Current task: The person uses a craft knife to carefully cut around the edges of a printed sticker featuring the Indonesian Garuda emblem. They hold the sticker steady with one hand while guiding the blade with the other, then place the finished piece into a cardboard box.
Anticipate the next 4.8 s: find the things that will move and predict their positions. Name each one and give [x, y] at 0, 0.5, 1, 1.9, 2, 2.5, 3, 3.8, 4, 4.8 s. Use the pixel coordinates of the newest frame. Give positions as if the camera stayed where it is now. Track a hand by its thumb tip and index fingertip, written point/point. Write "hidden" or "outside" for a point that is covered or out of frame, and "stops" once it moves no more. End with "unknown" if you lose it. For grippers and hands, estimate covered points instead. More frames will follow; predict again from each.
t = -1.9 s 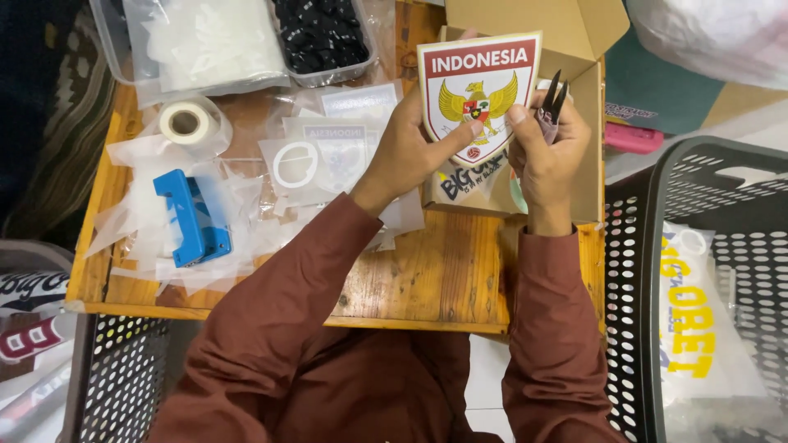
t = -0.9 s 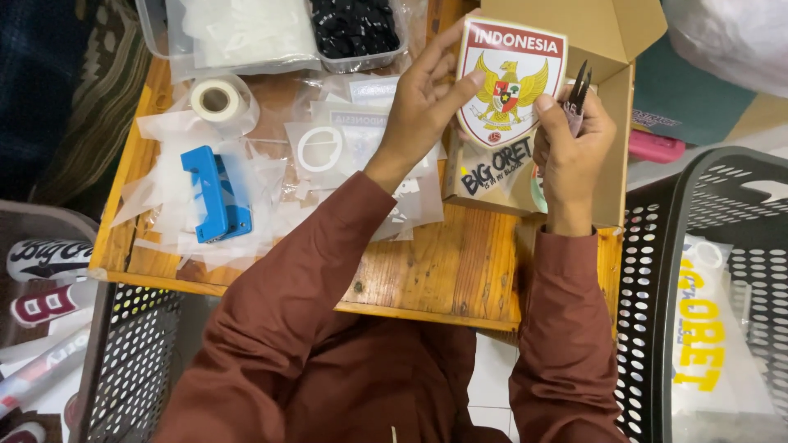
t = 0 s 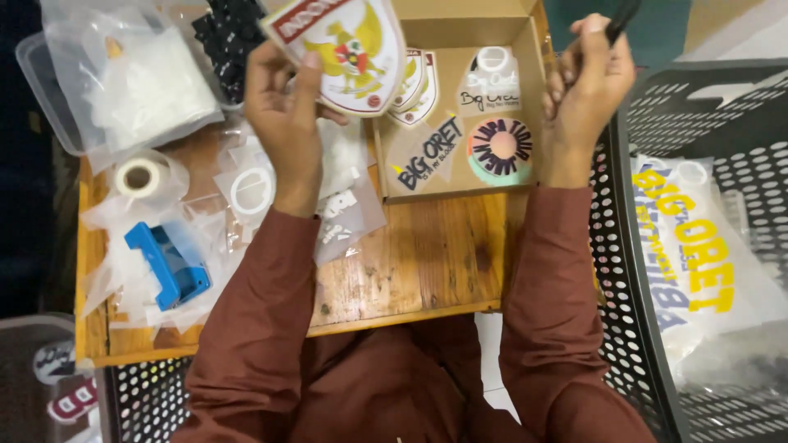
trimmed Indonesia Garuda shield sticker: [345, 52] [472, 50] [481, 48] [485, 72] [461, 86] [438, 82] [425, 76] [418, 77] [407, 80] [407, 80]
pink-handled snips with black blades: [619, 21] [551, 47] [540, 47] [544, 60] [511, 63] [465, 57] [467, 58] [521, 55] [531, 51] [452, 76]
left hand: [314, 61]/[302, 50] [447, 43]/[435, 28] [405, 75]/[434, 32] [405, 44]/[408, 45] [406, 41]/[407, 38] [435, 79]/[433, 70] [431, 112]/[424, 95] [432, 121]/[458, 78] [374, 61]/[365, 63] [310, 195]/[304, 198]
right hand: [591, 21]/[573, 37] [512, 46]/[526, 38] [517, 45]/[519, 55] [516, 66]/[515, 72] [491, 77]/[488, 79] [449, 71]/[471, 79] [459, 79]/[458, 83] [500, 62]/[496, 57] [504, 51]/[507, 49] [426, 78]/[425, 76]

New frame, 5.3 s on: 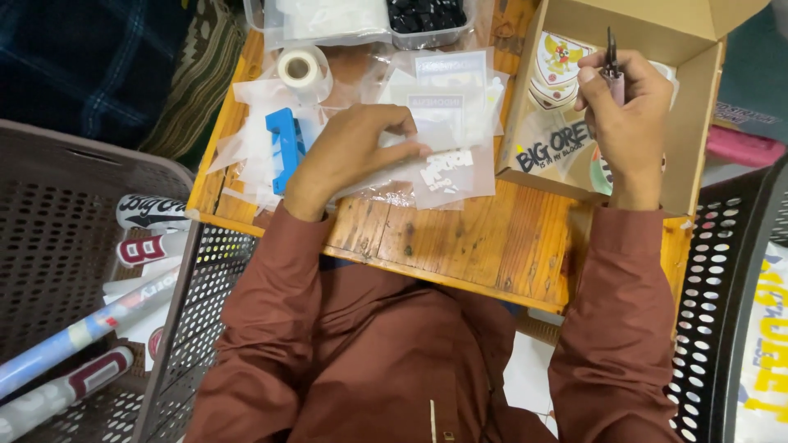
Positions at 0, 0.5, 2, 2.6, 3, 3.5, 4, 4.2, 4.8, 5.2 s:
Indonesia Garuda sticker on square translucent backing: [435, 122] [434, 108] [569, 77] [550, 63] [548, 60] [524, 42] [544, 56] [544, 79] [545, 40] [547, 48]
pink-handled snips with black blades: [613, 74] [604, 78] [665, 72] [653, 71] [632, 75] [616, 82] [645, 75] [645, 74] [629, 76] [646, 72]
left hand: [429, 152]/[407, 150] [420, 79]/[421, 82] [528, 92]/[527, 25] [518, 90]/[543, 39] [526, 86]/outside [490, 39]/[475, 6] [512, 66]/outside [509, 92]/[538, 66] [506, 53]/outside [515, 65]/outside
right hand: [584, 68]/[583, 66] [576, 73]/[576, 70] [605, 68]/[645, 63] [603, 61]/[633, 57] [584, 69]/[616, 35] [565, 86]/[584, 67] [607, 69]/[610, 67] [607, 62]/[608, 63] [594, 73]/[599, 64] [613, 61]/[614, 58]

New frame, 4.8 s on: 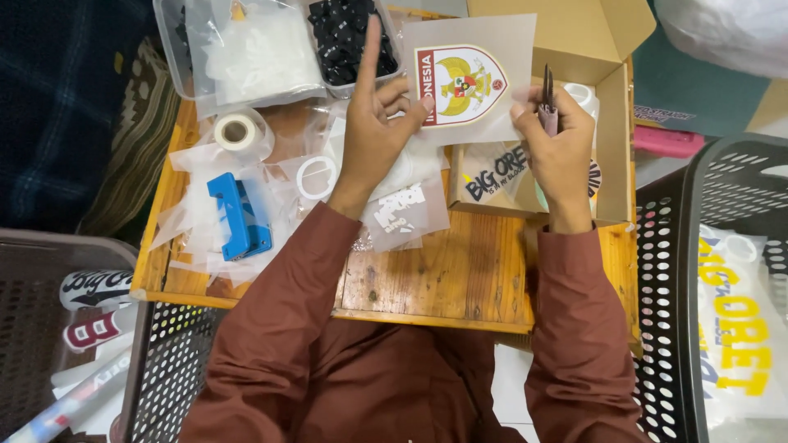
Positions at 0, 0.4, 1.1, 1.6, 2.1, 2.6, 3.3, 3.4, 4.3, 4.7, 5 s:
Indonesia Garuda sticker on square translucent backing: [465, 85] [468, 92] [473, 120] [457, 106] [461, 81] [463, 104] [443, 87] [433, 79] [453, 90] [460, 114] [472, 82]
pink-handled snips with black blades: [548, 107] [562, 104] [563, 104] [542, 107] [532, 109] [538, 110] [543, 109] [532, 109] [523, 115] [552, 109] [553, 108]
left hand: [432, 100]/[371, 25] [443, 109]/[377, 32] [440, 122]/[429, 112] [427, 106]/[415, 100] [439, 118]/[430, 73] [452, 135]/[451, 111] [444, 121]/[434, 95] [436, 112]/[434, 102] [460, 136]/[455, 121] [453, 153]/[454, 134] [475, 184]/[460, 105]
right hand: [517, 108]/[520, 99] [531, 96]/[532, 93] [532, 95]/[532, 89] [508, 103]/[513, 92] [496, 107]/[509, 100] [504, 107]/[515, 101] [518, 97]/[517, 94] [510, 102]/[504, 98] [494, 113]/[502, 113] [516, 107]/[526, 103] [521, 99]/[528, 107]

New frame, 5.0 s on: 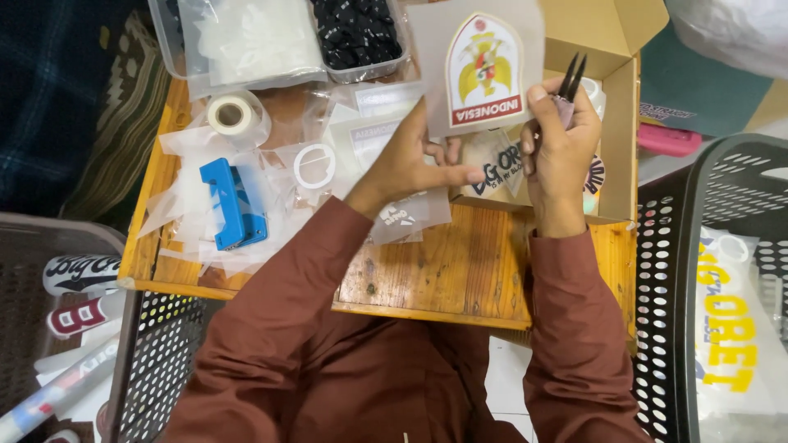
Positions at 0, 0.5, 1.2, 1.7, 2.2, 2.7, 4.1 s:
Indonesia Garuda sticker on square translucent backing: [483, 68] [436, 60] [412, 36] [432, 50] stops
pink-handled snips with black blades: [566, 98] [528, 109] [473, 129] [478, 127] stops
left hand: [482, 176]/[469, 92] [450, 99]/[448, 90] [427, 83]/[427, 68] [446, 97]/[440, 73] [449, 100]/[444, 78] stops
right hand: [533, 88]/[539, 97] [508, 98]/[506, 104] [481, 120]/[454, 121] [487, 115]/[474, 142] [488, 115]/[467, 120] stops

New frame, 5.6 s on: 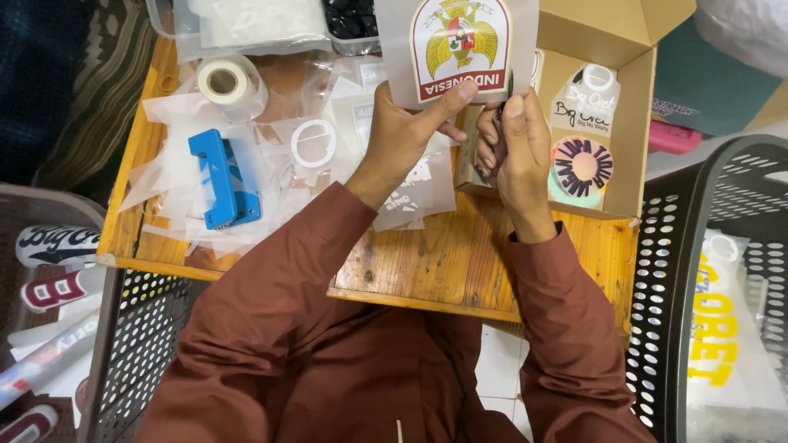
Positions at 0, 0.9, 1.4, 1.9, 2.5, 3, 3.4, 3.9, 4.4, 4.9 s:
Indonesia Garuda sticker on square translucent backing: [459, 38] [466, 45] [466, 45] [471, 52] [470, 51] [471, 43] [431, 24] [448, 34] [451, 37] [470, 58]
left hand: [473, 89]/[472, 68] [477, 93]/[476, 83] [478, 94]/[477, 77] [479, 100]/[478, 84] [480, 98]/[478, 87] [476, 92]/outside [423, 45]/[412, 4] [442, 55]/[437, 11] [445, 58]/[432, 12] [464, 78]/[461, 29]
right hand: [513, 100]/[497, 120] [519, 102]/[493, 104] [518, 99]/[493, 98] [521, 98]/[499, 101] [521, 99]/[497, 95] [521, 96]/[498, 94] [508, 94]/[480, 100] [522, 92]/[496, 107] [520, 95]/[501, 123] [523, 94]/[508, 120]

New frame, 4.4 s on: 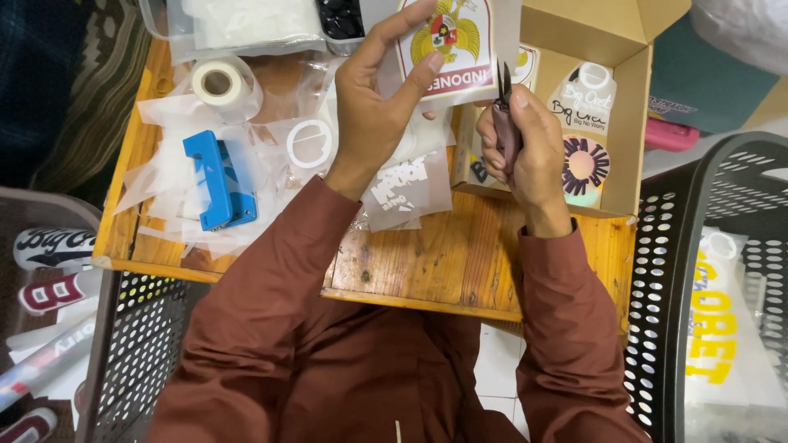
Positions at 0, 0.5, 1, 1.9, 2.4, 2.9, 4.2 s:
Indonesia Garuda sticker on square translucent backing: [445, 36] [463, 57] [470, 61] [472, 64] [472, 65] stops
pink-handled snips with black blades: [504, 111] [510, 111] [515, 110] [515, 109] [515, 109] [516, 107] [520, 102]
left hand: [439, 57]/[425, 10] [458, 76]/[454, 28] [466, 86]/[460, 26] [468, 87]/[462, 29] [468, 89]/[463, 29] [467, 90]/[462, 31] [470, 93]/[469, 33]
right hand: [514, 93]/[496, 122] [517, 92]/[503, 119] [521, 93]/[512, 121] [521, 94]/[513, 120] [521, 93]/[509, 116] stops

